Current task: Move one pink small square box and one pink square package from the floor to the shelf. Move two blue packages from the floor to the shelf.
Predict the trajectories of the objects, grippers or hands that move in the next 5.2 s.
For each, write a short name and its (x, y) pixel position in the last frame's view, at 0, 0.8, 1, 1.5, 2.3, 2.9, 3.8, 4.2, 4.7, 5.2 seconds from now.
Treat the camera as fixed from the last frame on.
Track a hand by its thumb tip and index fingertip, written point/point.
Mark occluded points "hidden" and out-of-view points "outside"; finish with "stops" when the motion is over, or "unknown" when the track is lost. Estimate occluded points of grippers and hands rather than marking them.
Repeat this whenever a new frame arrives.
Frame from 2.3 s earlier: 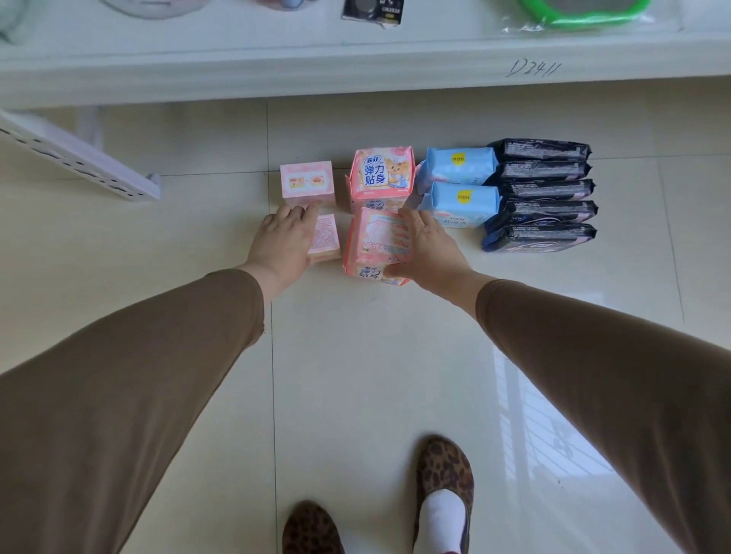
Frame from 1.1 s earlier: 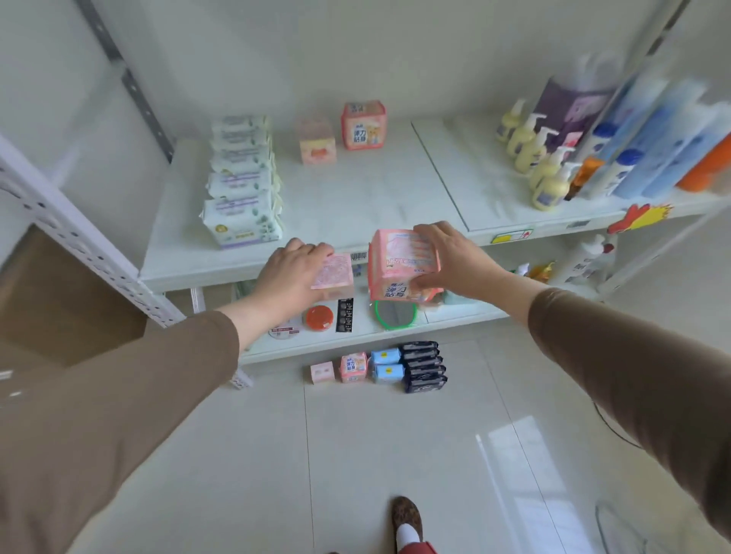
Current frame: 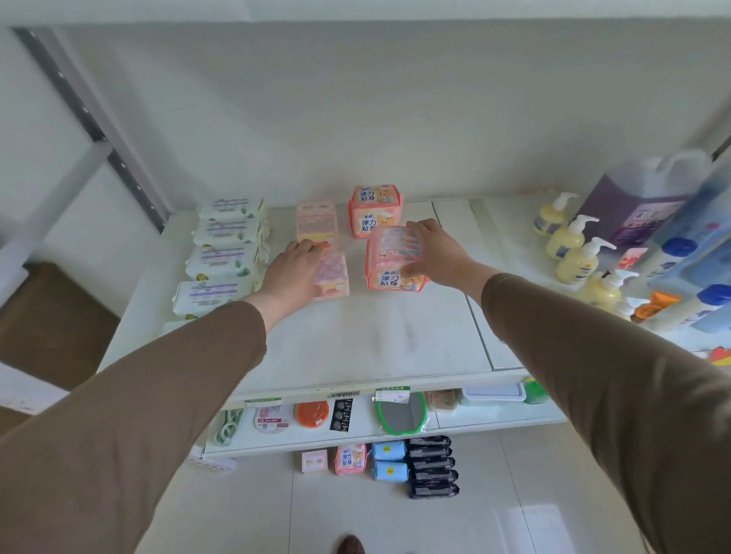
small pink square box: (330, 275) (332, 260) (331, 259) (327, 257) (327, 256) (320, 253) stops
pink square package: (394, 258) (381, 241) (379, 242) (378, 242) (379, 242) (380, 233) stops
left hand: (324, 289)/(324, 244) (317, 269)/(323, 241) (317, 267)/(323, 237) (311, 267)/(318, 238) (306, 269)/(319, 241) (326, 282)/(324, 237) (328, 454)/(325, 397) (294, 550)/(300, 492) (303, 538)/(308, 495) (307, 495)/(310, 462)
right hand: (405, 274)/(409, 225) (392, 250)/(387, 210) (391, 251)/(387, 211) (391, 248)/(389, 212) (391, 250)/(390, 213) (385, 267)/(385, 224) (388, 436)/(394, 393) (361, 516)/(368, 476) (341, 526)/(350, 488) (343, 487)/(348, 450)

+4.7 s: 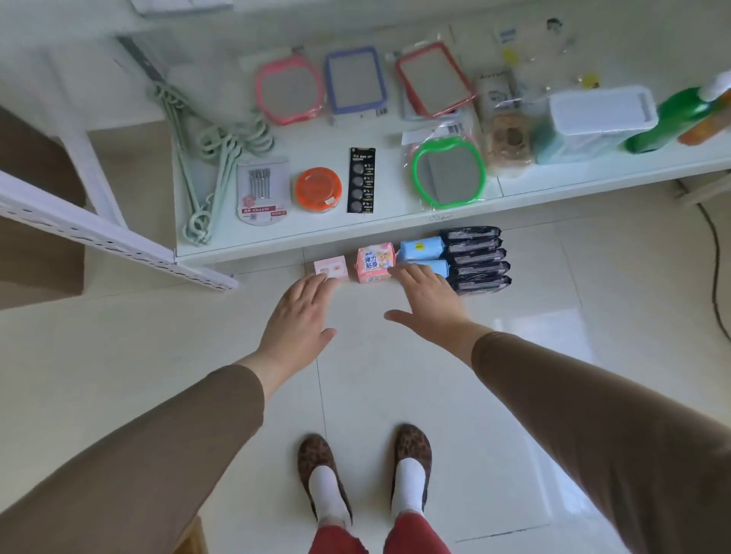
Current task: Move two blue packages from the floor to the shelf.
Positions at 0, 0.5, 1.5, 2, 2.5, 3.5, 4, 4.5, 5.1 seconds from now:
small pink square box: (330, 268) (330, 268) (328, 288) (319, 281) outside outside outside outside outside
pink square package: (375, 262) (375, 262) (368, 281) (408, 282) outside outside outside outside outside
left hand: (332, 330)/(332, 280) (329, 301)/(326, 266) (308, 304)/(315, 281) (281, 322)/(295, 259) (193, 70)/outside outside outside outside outside
right hand: (384, 312)/(391, 268) (373, 289)/(374, 248) (376, 299)/(377, 258) (427, 327)/(430, 231) outside unknown

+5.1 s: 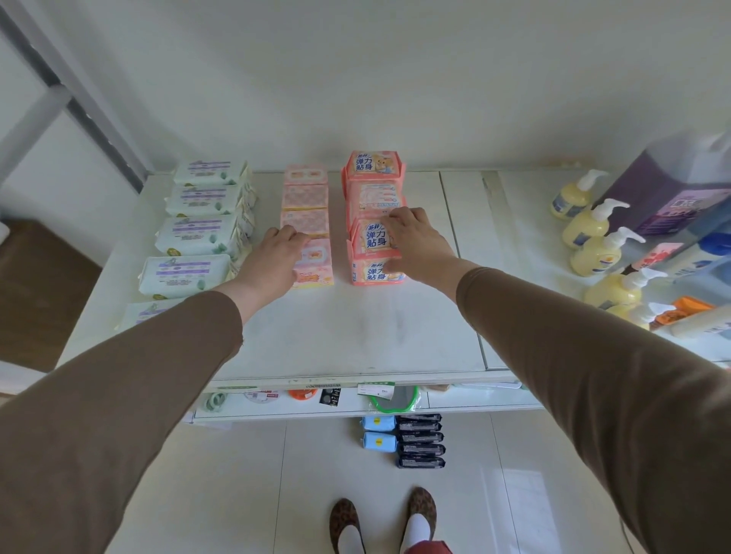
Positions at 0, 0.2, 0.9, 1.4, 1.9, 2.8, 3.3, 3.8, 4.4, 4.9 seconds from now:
light blue package: (379, 423) (379, 423) (379, 423) (379, 423) (379, 423) (379, 423) (379, 423) (380, 422) (369, 438) (379, 480)
light blue package: (379, 442) (379, 442) (379, 442) (379, 442) (379, 442) (379, 442) (379, 442) (377, 443) (367, 472) (408, 527)
left hand: (288, 273)/(304, 239) (285, 269)/(304, 240) (303, 281)/(310, 232) (316, 353)/(320, 297) (332, 472)/(341, 418) (344, 488)/(351, 457) (362, 445)/(367, 421) (373, 428)/(375, 409) (360, 442)/(360, 428) (363, 487)/(369, 459)
right hand: (387, 270)/(386, 220) (388, 269)/(386, 218) (385, 274)/(394, 209) (387, 330)/(399, 276) (414, 448)/(425, 407) (387, 495)/(398, 465) (385, 465)/(390, 438) (380, 456)/(387, 433) (371, 484)/(379, 468) (413, 548)/(422, 512)

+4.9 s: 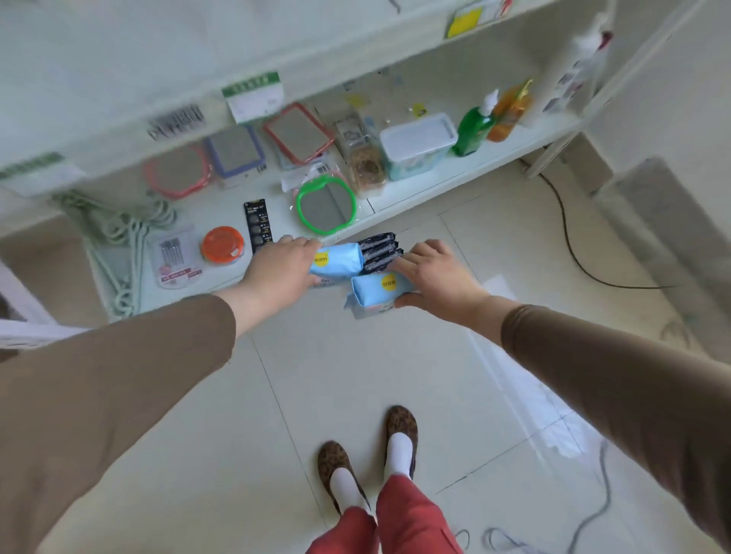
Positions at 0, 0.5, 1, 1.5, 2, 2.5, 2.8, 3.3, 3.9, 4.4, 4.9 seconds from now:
light blue package: (333, 262) (254, 3) outside outside outside outside outside outside outside outside outside
light blue package: (382, 288) (462, 96) outside outside outside outside outside outside outside outside outside
left hand: (319, 277)/(314, 249) (224, 55)/outside outside outside outside outside outside outside outside outside outside
right hand: (395, 304)/(392, 269) (513, 112)/(511, 18) outside outside outside outside outside outside outside outside outside

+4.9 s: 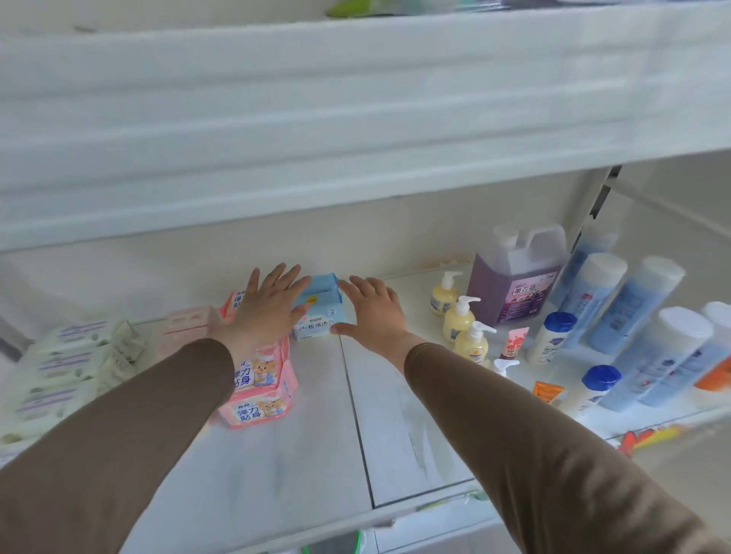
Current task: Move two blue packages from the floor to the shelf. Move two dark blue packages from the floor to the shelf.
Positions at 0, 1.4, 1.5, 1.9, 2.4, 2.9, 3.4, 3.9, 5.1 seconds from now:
dark blue package: outside outside outside outside outside outside outside outside (419, 539)
left hand: (305, 301)/(306, 272) outside outside outside outside outside outside outside outside
right hand: (331, 325)/(344, 279) outside outside outside outside outside outside outside (471, 526)/(461, 497)

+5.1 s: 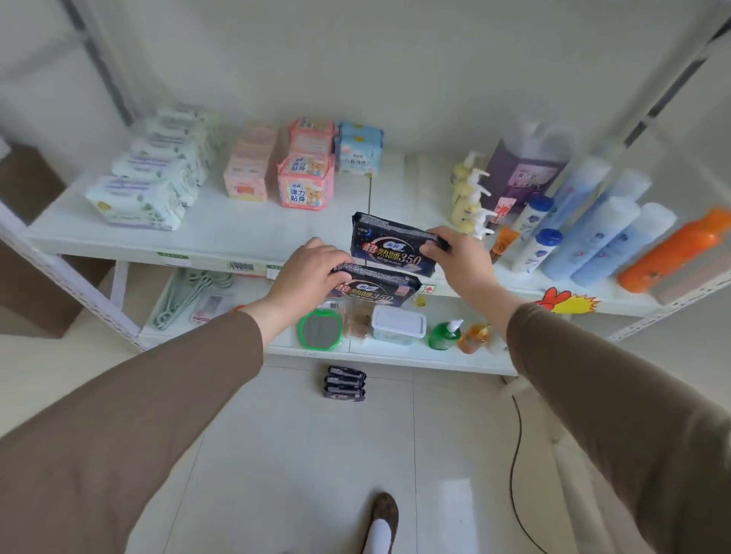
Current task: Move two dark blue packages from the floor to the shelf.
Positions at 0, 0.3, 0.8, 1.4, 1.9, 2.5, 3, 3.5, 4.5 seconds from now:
dark blue package: (375, 286) (390, 219) (391, 178) (420, 157) (419, 155) (415, 154) (412, 155) stops
dark blue package: (395, 244) (401, 187) (406, 153) (417, 135) (416, 135) (413, 137) (414, 138) (415, 137) (409, 135)
left hand: (350, 275)/(351, 263) (364, 218)/(365, 209) (369, 183)/(371, 176) (397, 151)/(399, 151) (401, 144)/(401, 145) (398, 147)/(390, 127) (394, 151)/(394, 127) (397, 152)/(394, 123) (388, 162)/(381, 119)
right hand: (426, 245)/(426, 237) (428, 192)/(426, 190) (431, 155)/(430, 153) (437, 132)/(437, 135) (434, 133)/(434, 136) (425, 139)/(426, 141) (424, 160)/(421, 142) (420, 160)/(424, 133) (417, 167)/(432, 123)

